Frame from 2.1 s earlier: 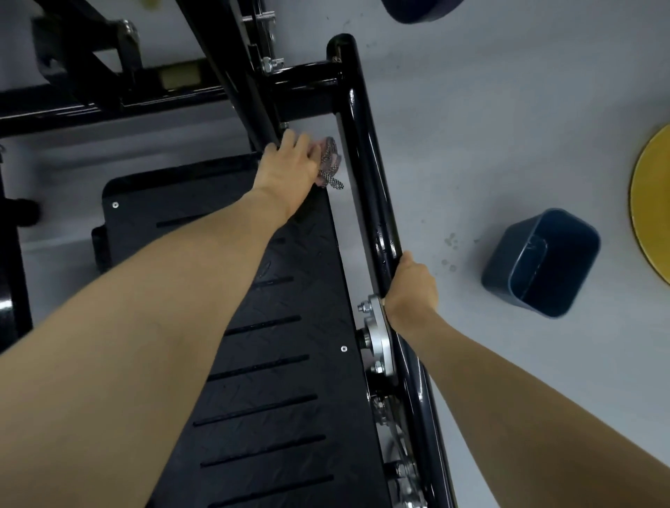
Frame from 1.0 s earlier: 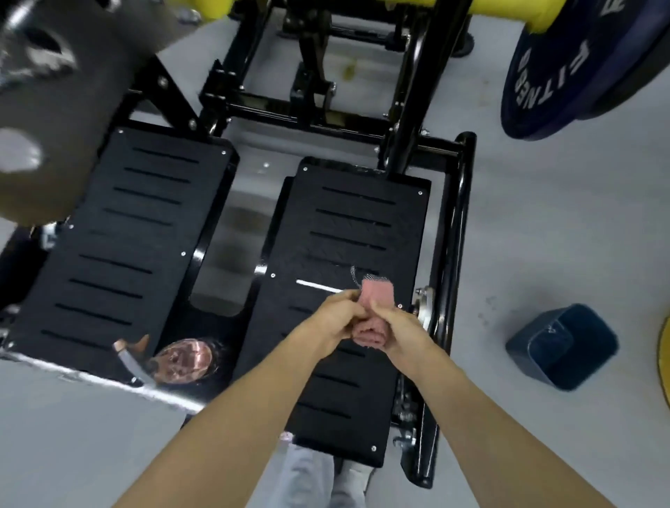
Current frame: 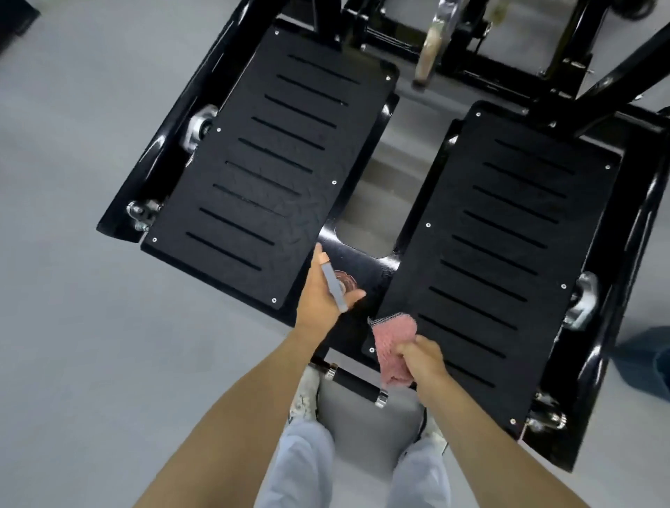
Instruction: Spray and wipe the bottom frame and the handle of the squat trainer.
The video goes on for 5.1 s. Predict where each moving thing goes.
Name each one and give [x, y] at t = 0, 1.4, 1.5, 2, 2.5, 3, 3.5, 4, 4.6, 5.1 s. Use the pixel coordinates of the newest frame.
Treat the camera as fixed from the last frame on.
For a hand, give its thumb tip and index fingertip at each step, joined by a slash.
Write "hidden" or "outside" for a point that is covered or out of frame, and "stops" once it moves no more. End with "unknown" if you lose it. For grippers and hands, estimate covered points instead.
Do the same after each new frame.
pink cleaning cloth: [394, 346] [387, 287] [388, 297] [404, 282] [312, 252] [336, 242] [313, 307] [341, 313] [313, 344] [410, 441]
clear pink spray bottle: [339, 285] [269, 365] [268, 366] [268, 354] [260, 336] [267, 341] [256, 341] [269, 353] [268, 360] [316, 398]
left hand: [363, 296]/[321, 247] [300, 321]/[300, 322] [301, 322]/[298, 325] [304, 313]/[304, 312] [284, 288]/[280, 288] [287, 290]/[282, 292] [278, 293]/[272, 293] [288, 305]/[283, 305] [294, 312]/[286, 309] [365, 366]/[364, 350]
right hand: [399, 352]/[400, 351] [384, 302]/[390, 302] [384, 313]/[388, 314] [398, 299]/[410, 294] [323, 280]/[321, 246] [336, 250]/[336, 243] [332, 328]/[322, 288] [344, 344]/[354, 304] [329, 359]/[321, 332] [422, 458]/[414, 454]

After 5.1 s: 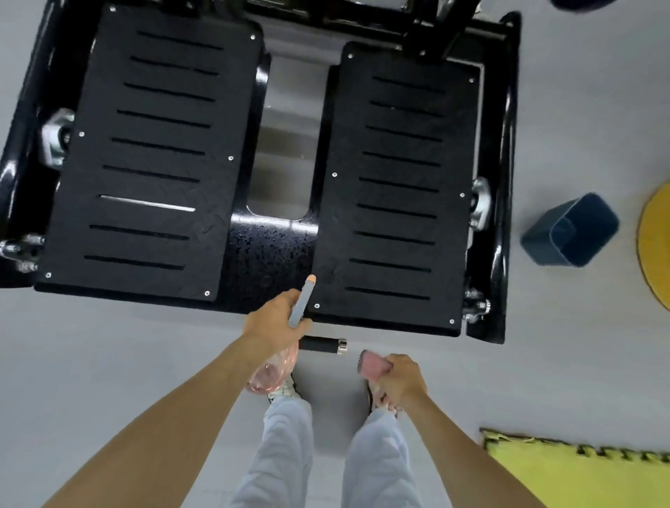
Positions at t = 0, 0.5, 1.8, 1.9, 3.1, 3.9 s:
pink cleaning cloth: [374, 369] [495, 386] [571, 265] [563, 247] [596, 148] [576, 174]
clear pink spray bottle: [274, 363] [434, 373] [489, 275] [477, 261] [554, 127] [544, 225]
left hand: [309, 317]/[306, 304] [495, 350]/[502, 351] [538, 229]/[533, 231] [530, 218]/[514, 217] [574, 82]/[572, 73] [549, 175]/[541, 174]
right hand: [387, 378]/[379, 378] [512, 408]/[509, 377] [586, 276]/[579, 250] [577, 254]/[571, 232] [584, 132]/[587, 131] [579, 172]/[573, 165]

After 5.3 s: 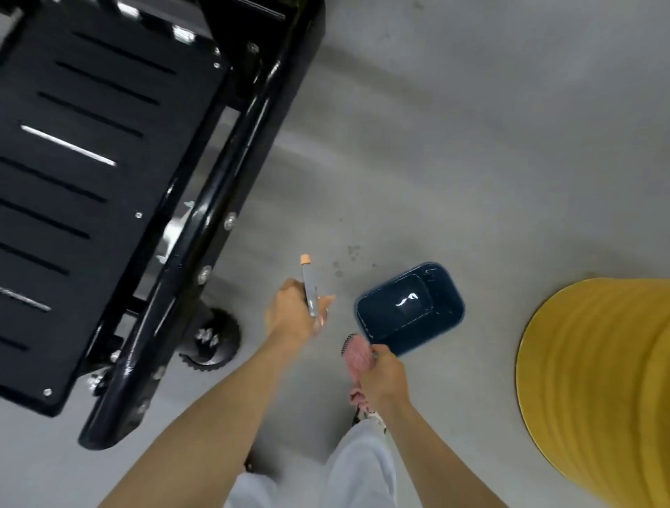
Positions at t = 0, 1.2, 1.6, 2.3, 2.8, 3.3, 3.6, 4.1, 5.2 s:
pink cleaning cloth: [358, 361] [377, 319] [287, 333] [218, 190] outside outside [235, 5] [270, 2] [263, 74]
clear pink spray bottle: [313, 309] [351, 258] stops
left hand: [329, 297]/[312, 298] [342, 273]/[318, 253] [286, 308]/[290, 328] [216, 168]/[182, 160] outside [280, 13]/outside [268, 4]/outside [286, 11]/outside [257, 103]/[297, 95]
right hand: [361, 366]/[360, 357] [380, 333]/[379, 306] [281, 370]/[294, 315] [262, 191]/[264, 187] [285, 57]/[317, 65] [272, 64]/[288, 52] [272, 63]/[287, 44] [284, 66]/[285, 51] [299, 134]/[294, 126]

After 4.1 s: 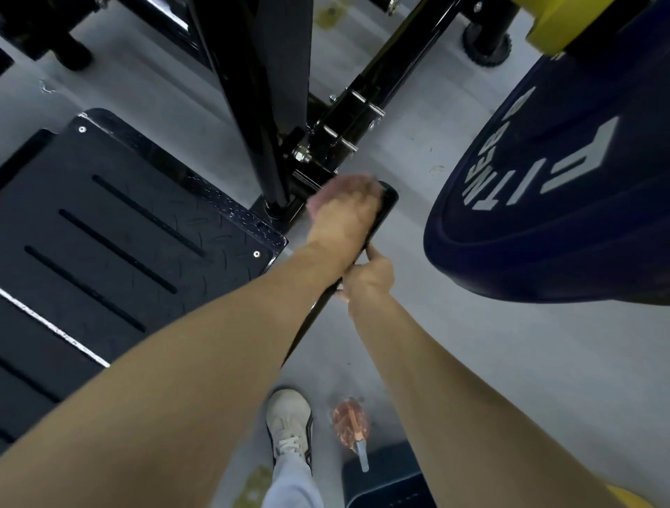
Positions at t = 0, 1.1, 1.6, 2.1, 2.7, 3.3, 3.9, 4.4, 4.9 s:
pink cleaning cloth: [337, 192] [309, 284] [191, 452] outside outside outside outside outside [218, 436]
left hand: [354, 212]/[375, 190] [294, 318]/[343, 314] [164, 498]/[226, 478] outside outside outside outside outside [186, 488]/[207, 464]
right hand: [334, 261]/[340, 245] [334, 357]/[329, 329] [232, 495]/[249, 440] outside outside outside outside outside [298, 496]/[296, 450]

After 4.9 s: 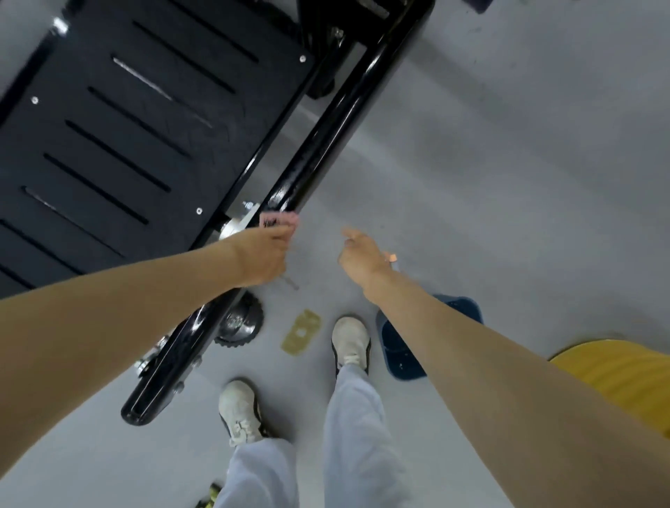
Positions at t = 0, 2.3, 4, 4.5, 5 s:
pink cleaning cloth: [278, 220] hidden hidden [177, 400] [79, 413]
right hand: [347, 252]/[343, 231] [319, 156]/[326, 165] [278, 339]/[279, 335] [183, 403]/[192, 386] [184, 398]/[187, 391]

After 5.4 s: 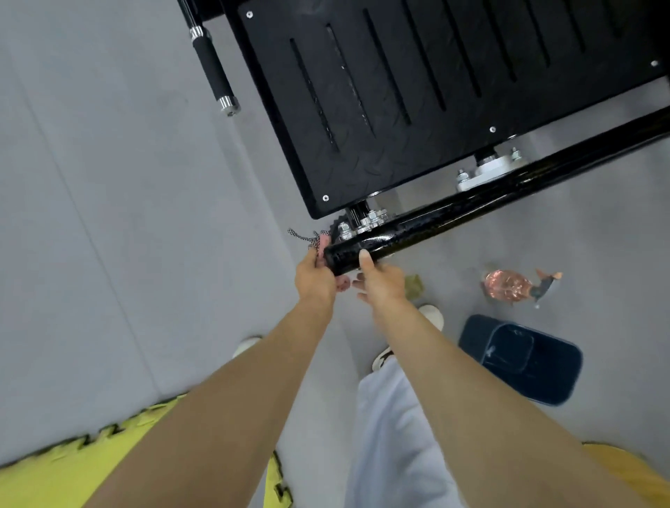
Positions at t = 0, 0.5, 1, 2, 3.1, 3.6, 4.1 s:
pink cleaning cloth: [327, 258] [327, 267] [381, 237] [542, 308] outside hidden hidden
clear pink spray bottle: [511, 286] [511, 286] [511, 286] [509, 281] [616, 263] hidden hidden
left hand: [325, 257]/[332, 244] [325, 254]/[336, 260] [356, 231]/[382, 229] [530, 254]/[520, 257] outside unknown
right hand: [358, 250]/[354, 267] [358, 252]/[359, 266] [404, 289]/[383, 309] [549, 277]/[541, 284] outside unknown

